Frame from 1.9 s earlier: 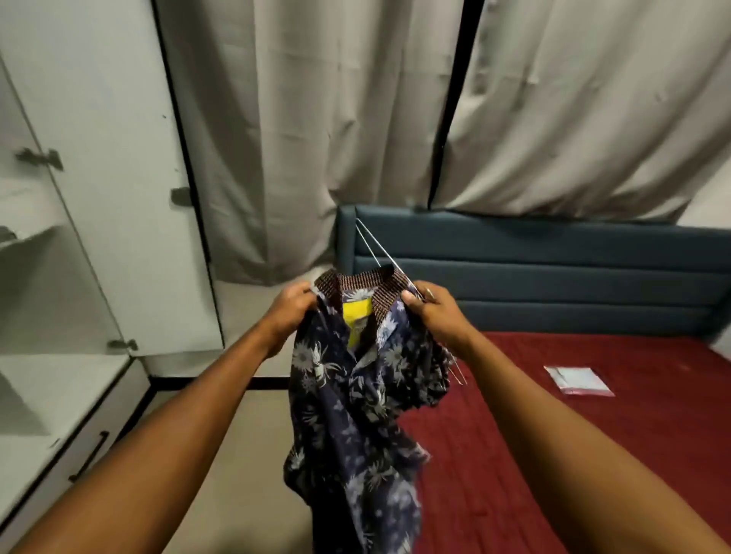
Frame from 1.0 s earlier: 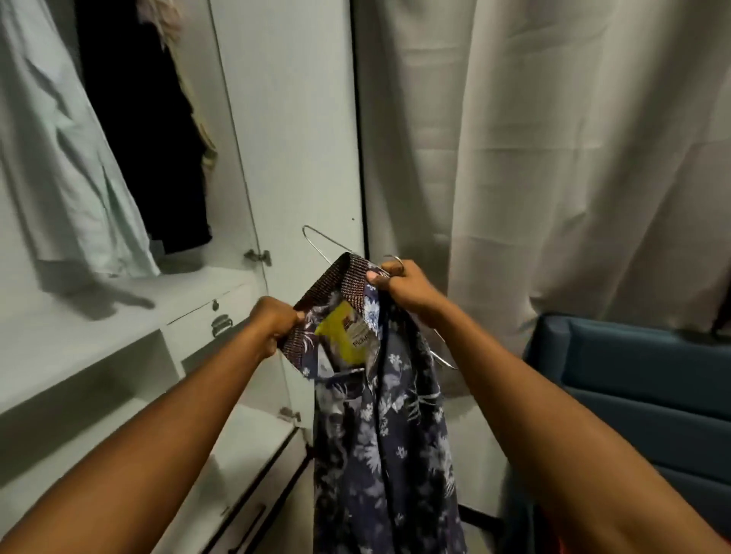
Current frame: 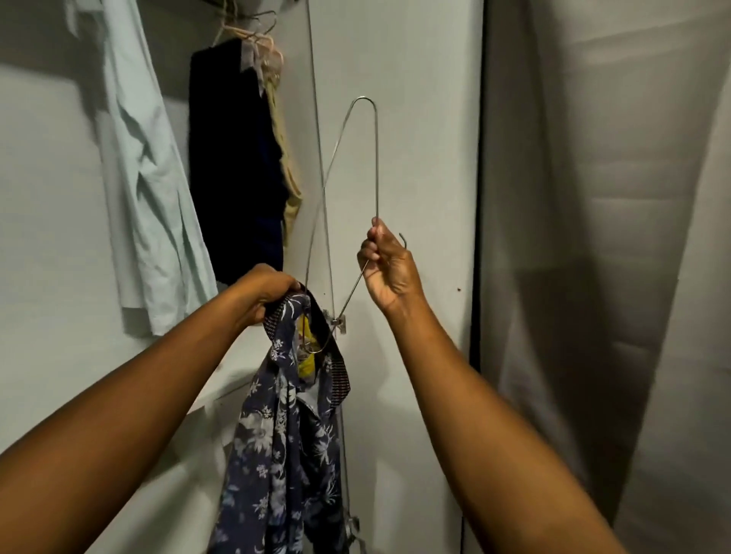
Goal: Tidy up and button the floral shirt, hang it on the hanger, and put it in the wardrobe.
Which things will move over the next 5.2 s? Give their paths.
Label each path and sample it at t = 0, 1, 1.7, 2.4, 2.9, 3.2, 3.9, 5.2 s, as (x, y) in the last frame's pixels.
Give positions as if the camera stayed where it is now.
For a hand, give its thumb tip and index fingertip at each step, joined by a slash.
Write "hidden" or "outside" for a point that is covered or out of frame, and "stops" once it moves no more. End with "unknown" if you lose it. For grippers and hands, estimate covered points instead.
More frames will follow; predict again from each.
floral shirt: (286, 445) (236, 449) (210, 475) (246, 446) (251, 447) (229, 436) (206, 446) (195, 420)
metal wire hanger: (346, 223) (213, 352) (194, 333) (244, 308) (218, 313) (185, 304) (150, 294) (135, 270)
left hand: (298, 289)/(296, 294) (196, 271)/(179, 279) (110, 310)/(113, 306) (93, 326)/(95, 325) (195, 298)/(200, 298) (157, 293)/(166, 281) (120, 273)/(131, 261) (82, 257)/(104, 236)
right hand: (365, 239)/(366, 226) (241, 348)/(234, 352) (182, 272)/(185, 275) (249, 249)/(247, 253) (272, 254)/(272, 256) (306, 300)/(312, 298) (287, 292)/(294, 292) (292, 262)/(290, 271)

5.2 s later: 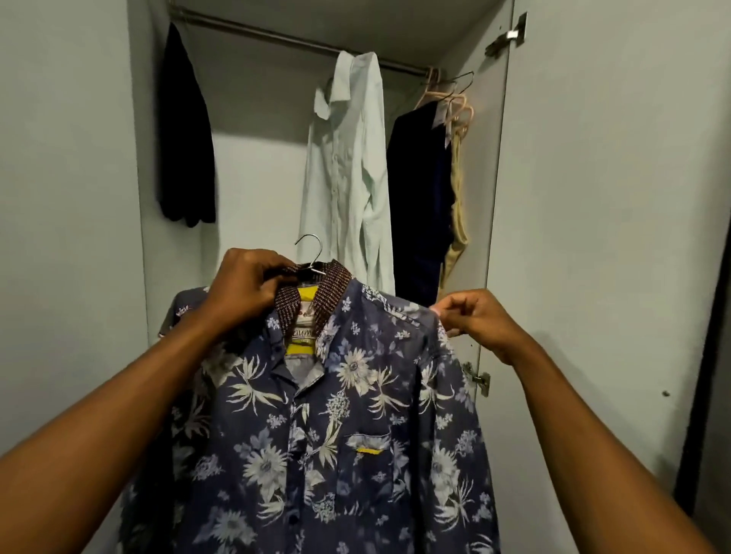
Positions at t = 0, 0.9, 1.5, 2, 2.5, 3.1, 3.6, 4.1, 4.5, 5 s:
floral shirt: (320, 434) (329, 446) (379, 467) (374, 396) (325, 301) (299, 205) (319, 166) (328, 165) (337, 167) (331, 200)
metal wire hanger: (308, 295) (351, 304) (393, 301) (377, 287) (313, 207) (295, 87) hidden hidden hidden hidden
left hand: (279, 279)/(295, 266) (312, 306)/(311, 280) (285, 289)/(294, 281) (333, 270)/(332, 272) (261, 191)/(261, 185) (299, 99)/(296, 103) (323, 83)/(314, 59) (333, 75)/(327, 65) (332, 88)/(331, 88) (321, 118)/(313, 109)
right hand: (435, 311)/(431, 319) (352, 252)/(356, 259) (398, 244)/(397, 250) (438, 229)/(422, 262) (394, 211)/(387, 218) (348, 81)/(348, 100) (350, 78)/(345, 81) (345, 66)/(343, 65) (348, 65)/(350, 62) (340, 89)/(354, 76)

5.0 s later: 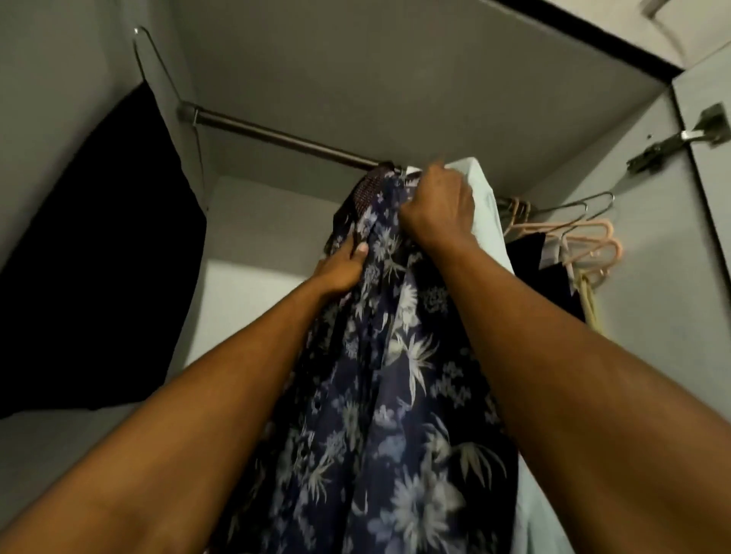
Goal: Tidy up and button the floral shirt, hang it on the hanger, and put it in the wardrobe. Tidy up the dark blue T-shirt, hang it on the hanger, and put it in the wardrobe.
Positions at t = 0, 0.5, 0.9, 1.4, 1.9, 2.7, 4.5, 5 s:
floral shirt: (377, 388) (319, 497) (319, 497) (319, 497) hidden hidden hidden hidden
left hand: (364, 240)/(353, 231) (316, 435)/(307, 420) outside unknown
right hand: (405, 192)/(429, 176) (397, 440)/(414, 363) unknown

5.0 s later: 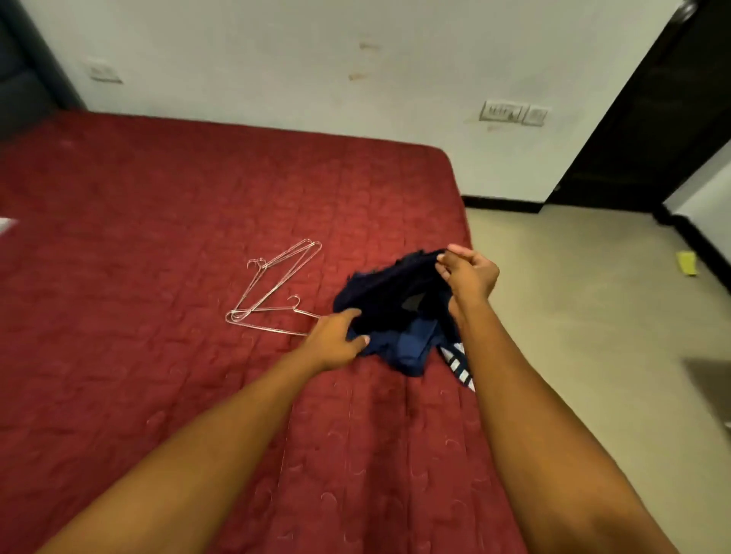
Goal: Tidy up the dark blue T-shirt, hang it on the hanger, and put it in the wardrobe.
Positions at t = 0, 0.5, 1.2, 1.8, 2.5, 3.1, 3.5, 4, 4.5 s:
dark blue T-shirt: (394, 291) (376, 265) outside outside outside outside outside outside outside
left hand: (368, 342)/(355, 316) (316, 161)/(318, 171) unknown
right hand: (441, 261)/(447, 254) outside unknown

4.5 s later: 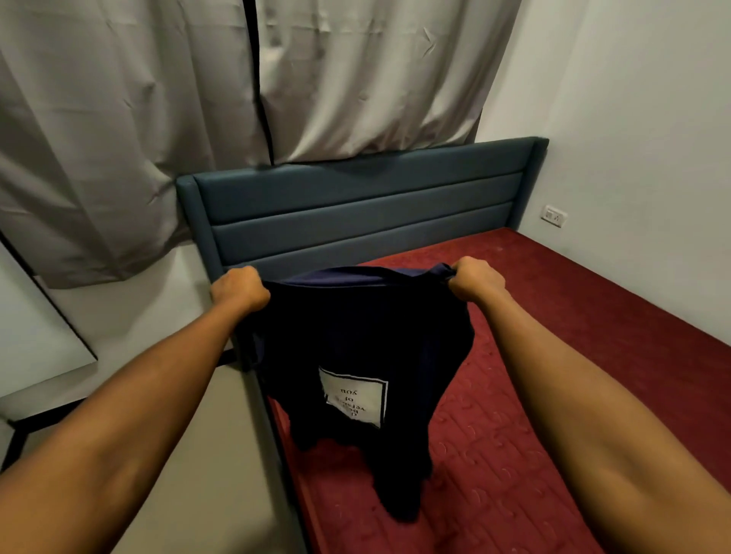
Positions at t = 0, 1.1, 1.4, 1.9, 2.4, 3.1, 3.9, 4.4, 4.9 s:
dark blue T-shirt: (360, 360) (335, 215) (364, 219) (380, 353) (394, 391) (381, 385) (376, 390) (382, 415) (385, 420)
left hand: (256, 292)/(250, 294) (270, 186)/(277, 172) (275, 246)/(283, 233) (330, 426)/(325, 416) (322, 472)/(318, 470) (322, 434)/(304, 439) (308, 462)/(298, 469) (305, 504)/(290, 507) (388, 474)/(391, 467)
right hand: (452, 281)/(454, 279) (403, 182)/(398, 171) (415, 208)/(410, 206) (438, 394)/(433, 377) (478, 420)/(475, 410) (396, 447)/(395, 429) (426, 430)/(425, 425) (444, 466)/(443, 460) (474, 440)/(483, 430)

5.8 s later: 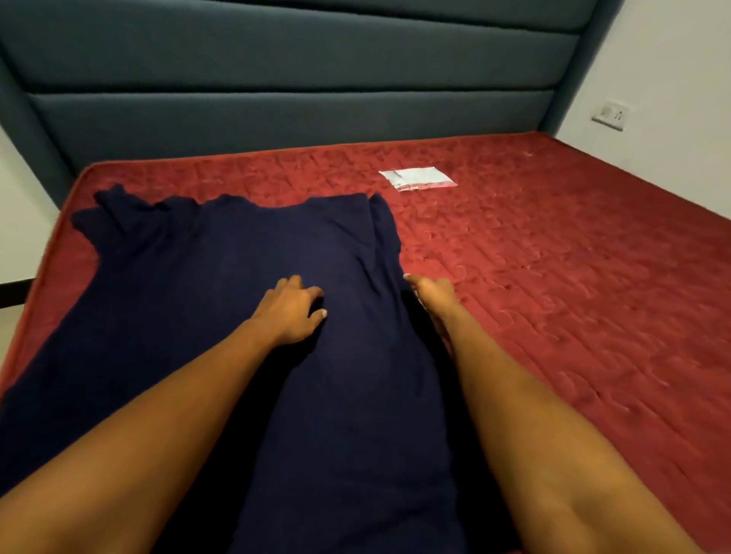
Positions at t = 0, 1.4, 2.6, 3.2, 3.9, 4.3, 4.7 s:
dark blue T-shirt: (251, 366) (259, 267) (301, 348) (224, 356) (226, 332) (226, 312) (222, 298)
left hand: (324, 312)/(319, 295) (303, 205)/(327, 224) (400, 263)/(396, 261) (315, 271)/(318, 268) (310, 212)/(302, 230) (310, 205)/(308, 211) (231, 214)/(225, 218)
right hand: (399, 277)/(410, 286) (345, 219)/(337, 209) (465, 426)/(479, 423) (369, 491)/(369, 482) (371, 260)/(372, 271) (387, 266)/(378, 274) (377, 256)/(375, 273)

